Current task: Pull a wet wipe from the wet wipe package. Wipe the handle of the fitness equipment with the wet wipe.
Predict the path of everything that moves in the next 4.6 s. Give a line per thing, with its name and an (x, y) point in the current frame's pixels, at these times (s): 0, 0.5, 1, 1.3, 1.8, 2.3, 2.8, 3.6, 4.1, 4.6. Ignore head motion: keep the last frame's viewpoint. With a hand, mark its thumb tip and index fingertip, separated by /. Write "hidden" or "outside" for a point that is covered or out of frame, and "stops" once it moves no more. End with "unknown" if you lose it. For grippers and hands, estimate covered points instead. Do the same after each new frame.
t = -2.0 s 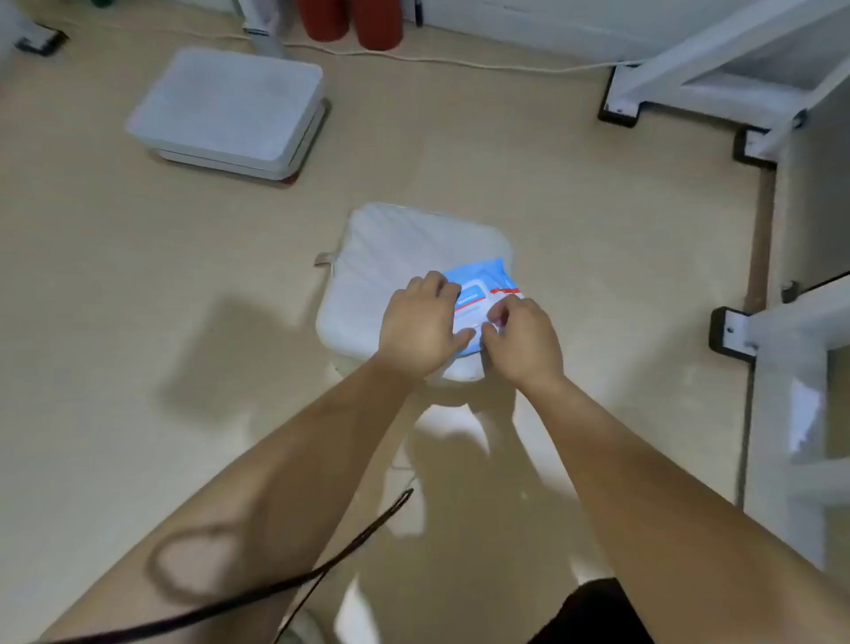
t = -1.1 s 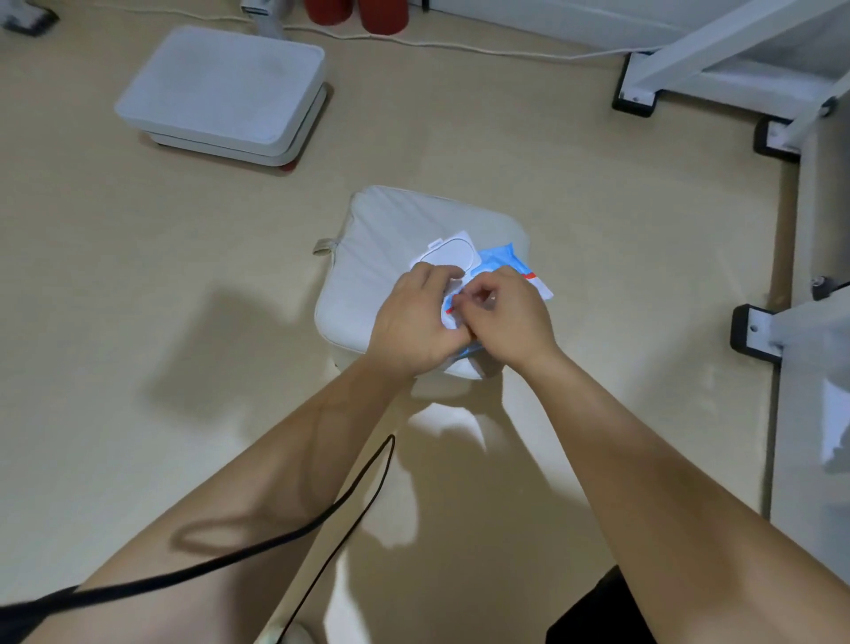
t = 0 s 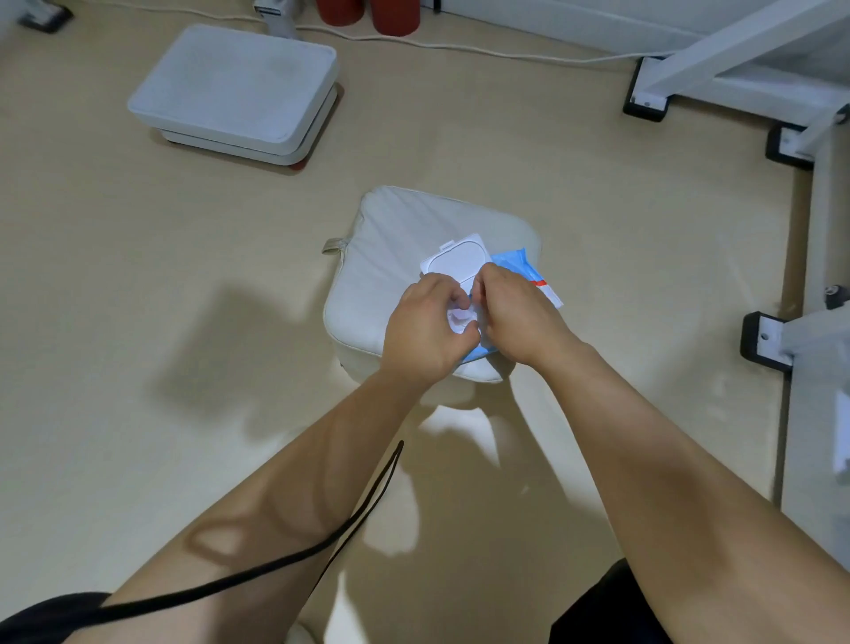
blue and white wet wipe package: (494, 289) (487, 307) (501, 297) (499, 299) (498, 301) (519, 297) (479, 301) stops
white wet wipe: (467, 316) (512, 280) (556, 272) (567, 339) (587, 357) (608, 376) hidden hidden hidden hidden
left hand: (469, 326)/(463, 313) (470, 319)/(464, 302) (479, 315)/(467, 302) (485, 313)/(466, 289) (459, 301)/(456, 256) (498, 328)/(483, 342) unknown
right hand: (492, 318)/(483, 303) (544, 242)/(540, 232) (622, 184)/(653, 166) (538, 295)/(533, 304) (518, 326)/(499, 291) (592, 287)/(584, 291) unknown

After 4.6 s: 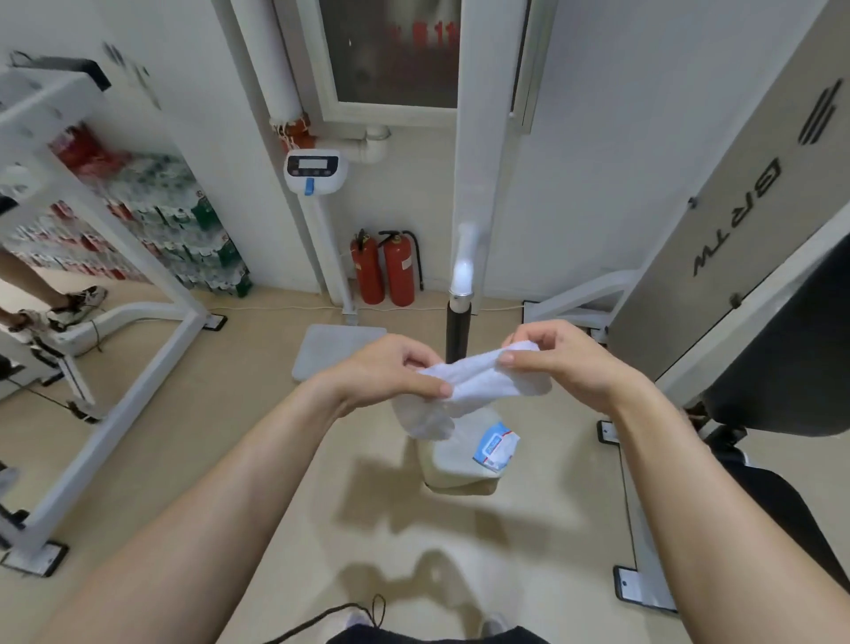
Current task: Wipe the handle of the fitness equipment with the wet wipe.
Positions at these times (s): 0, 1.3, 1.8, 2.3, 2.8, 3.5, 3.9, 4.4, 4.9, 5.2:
white wet wipe: (467, 385) (455, 331) (437, 323) (463, 315) (458, 353) (468, 334) (460, 355) (453, 341) (468, 327) (448, 387)
white fitness machine arm with black handles: (469, 242) (469, 242) (469, 242) (471, 236) (469, 233) (477, 235) (471, 235) (467, 235) (478, 236) (487, 240)
left hand: (452, 395)/(446, 388) (448, 306)/(427, 286) (425, 322)/(412, 323) (457, 346)/(477, 334) (474, 284)/(462, 278) (482, 286)/(465, 280) (475, 289)/(459, 284) (471, 289)/(455, 282) (478, 291)/(463, 284) (430, 291)/(431, 285)
right hand: (497, 362)/(523, 367) (473, 301)/(469, 292) (485, 294)/(457, 288) (439, 349)/(449, 325) (430, 344)/(456, 356) (449, 323)/(455, 336) (431, 359)/(451, 362) (430, 347)/(448, 345) (445, 324)/(453, 333) (425, 391)/(434, 400)

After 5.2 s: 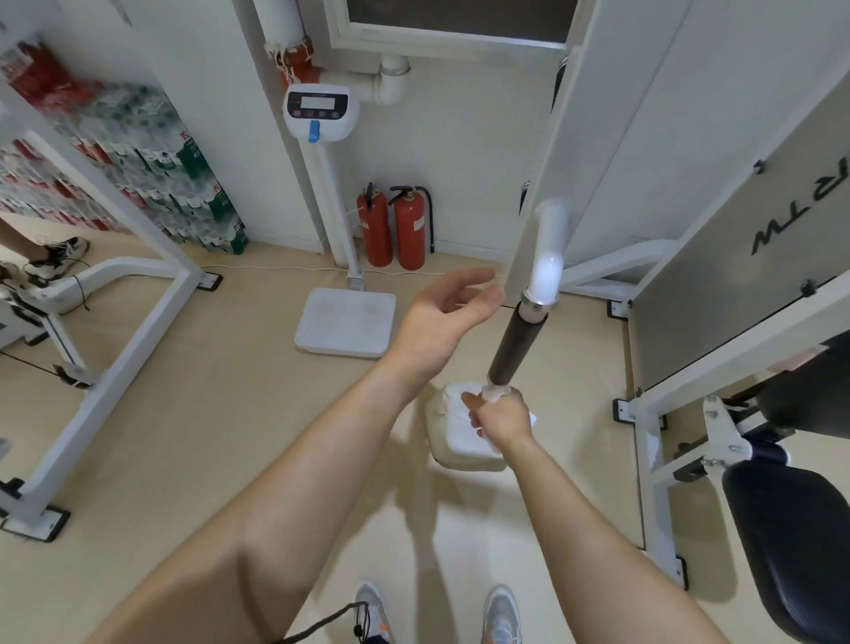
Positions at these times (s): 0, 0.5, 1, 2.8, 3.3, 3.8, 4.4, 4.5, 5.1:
white wet wipe: (494, 393) (382, 313) (401, 172) hidden (534, 202) (544, 261) (560, 247) (552, 227) (558, 250)
white fitness machine arm with black handles: (554, 215) (567, 218) (567, 218) (567, 218) (567, 218) (581, 229) (606, 238) (600, 224) (609, 230)
left hand: (501, 292)/(499, 282) (387, 296)/(382, 295) (359, 148)/(369, 154) unknown
right hand: (466, 396)/(477, 409) (384, 269)/(373, 279) (419, 192)/(417, 181) unknown

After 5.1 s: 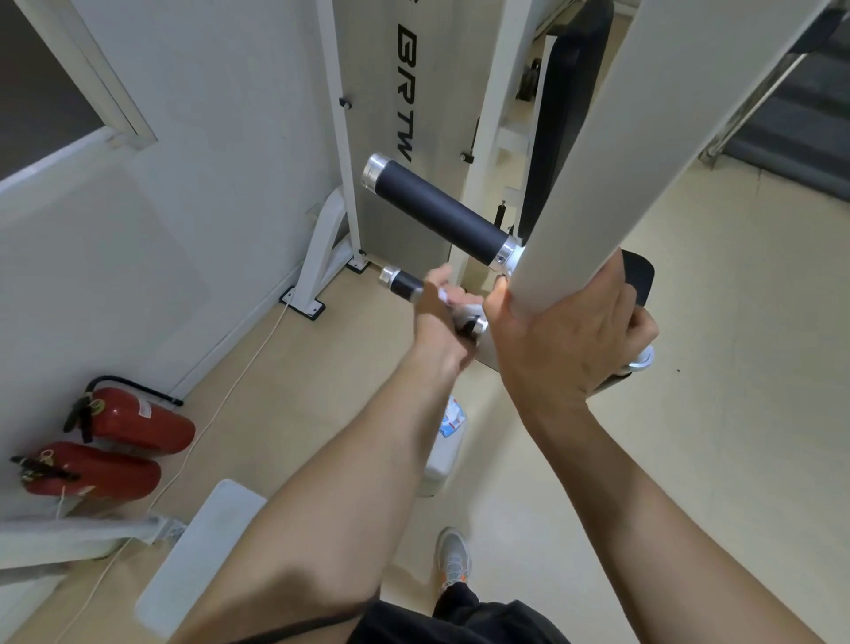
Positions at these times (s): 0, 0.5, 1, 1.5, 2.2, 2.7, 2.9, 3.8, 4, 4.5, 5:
white wet wipe: (464, 313) (473, 312) (473, 316) (460, 316) (407, 308) (294, 272) (303, 245) (391, 198) (447, 219) (459, 220) (495, 235)
white fitness machine arm with black handles: (552, 279) (557, 279) (554, 281) (550, 284) (557, 273) (557, 273) (557, 273) (552, 292) (555, 282) (561, 264) (559, 254)
left hand: (460, 277)/(446, 298) (482, 291)/(464, 302) (479, 291)/(470, 297) (458, 301)/(458, 318) (403, 228)/(389, 259) (317, 113)/(293, 162) (328, 177)/(294, 184) (379, 197)/(377, 186) (431, 212)/(435, 221) (448, 231)/(458, 228) (482, 243)/(487, 244)
right hand: (507, 277)/(594, 248) (511, 279)/(599, 247) (511, 288)/(600, 253) (505, 291)/(603, 253) (451, 318)/(446, 277) (358, 211)/(328, 228) (401, 164)/(377, 183) (547, 309)/(606, 247) (536, 302)/(588, 249) (534, 295)/(600, 230) (526, 287)/(605, 226)

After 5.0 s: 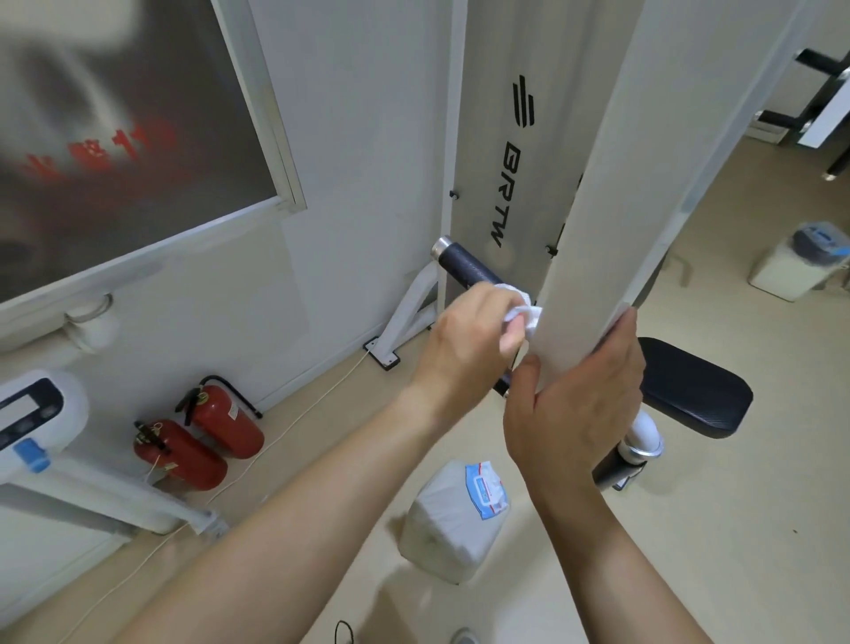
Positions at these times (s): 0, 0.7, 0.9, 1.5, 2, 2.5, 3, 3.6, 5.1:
white wet wipe: (519, 311) (466, 269) (493, 298) (511, 326) (512, 308) (512, 337) (520, 343) (681, 330) (498, 286)
white fitness machine arm with black handles: (568, 335) (569, 335) (571, 336) (572, 334) (571, 338) (570, 342) (571, 343) (609, 335) (613, 310)
left hand: (506, 316)/(512, 317) (460, 274)/(464, 273) (501, 306)/(493, 307) (509, 342)/(521, 337) (503, 327)/(513, 326) (514, 342)/(501, 360) (515, 332)/(522, 353) (669, 328)/(651, 360) (579, 303)/(621, 332)
right hand: (537, 358)/(614, 319) (536, 355)/(628, 312) (549, 353)/(634, 313) (537, 348)/(629, 310) (533, 363)/(625, 312) (530, 362)/(629, 319) (526, 377)/(618, 324) (656, 316)/(664, 315) (500, 286)/(507, 288)

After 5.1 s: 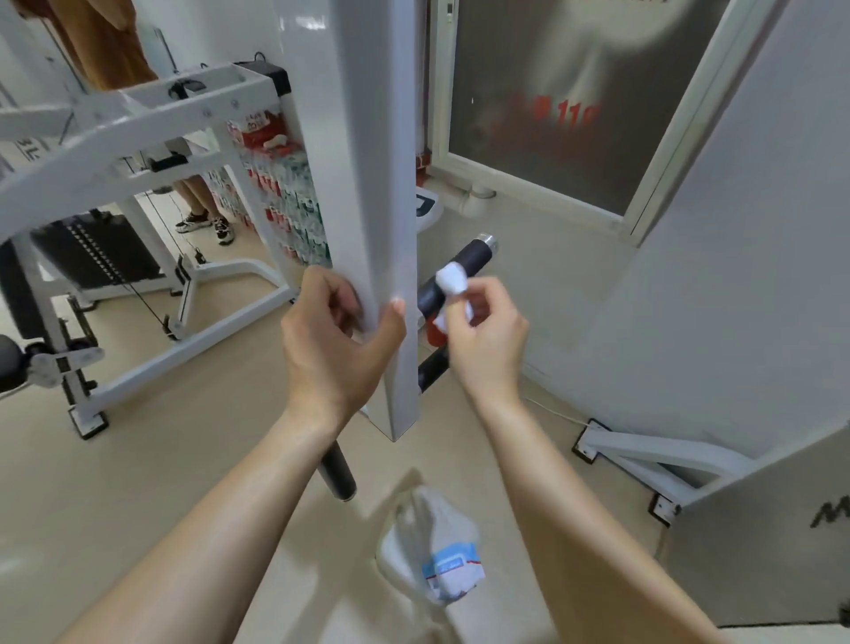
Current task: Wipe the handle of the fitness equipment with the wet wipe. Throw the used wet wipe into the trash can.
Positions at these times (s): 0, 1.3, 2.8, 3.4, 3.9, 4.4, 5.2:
white wet wipe: (452, 289) (466, 278) (467, 250) (447, 266) outside hidden hidden
white fitness machine arm with black handles: (382, 319) (366, 309) (372, 306) (381, 301) (410, 315) (410, 315) hidden
left hand: (394, 299)/(350, 313) (381, 291)/(339, 301) (375, 288)/(332, 297) (389, 300)/(346, 311) outside unknown
right hand: (461, 299)/(454, 298) (462, 279)/(458, 267) (460, 231)/(460, 246) (444, 258)/(443, 269) outside unknown

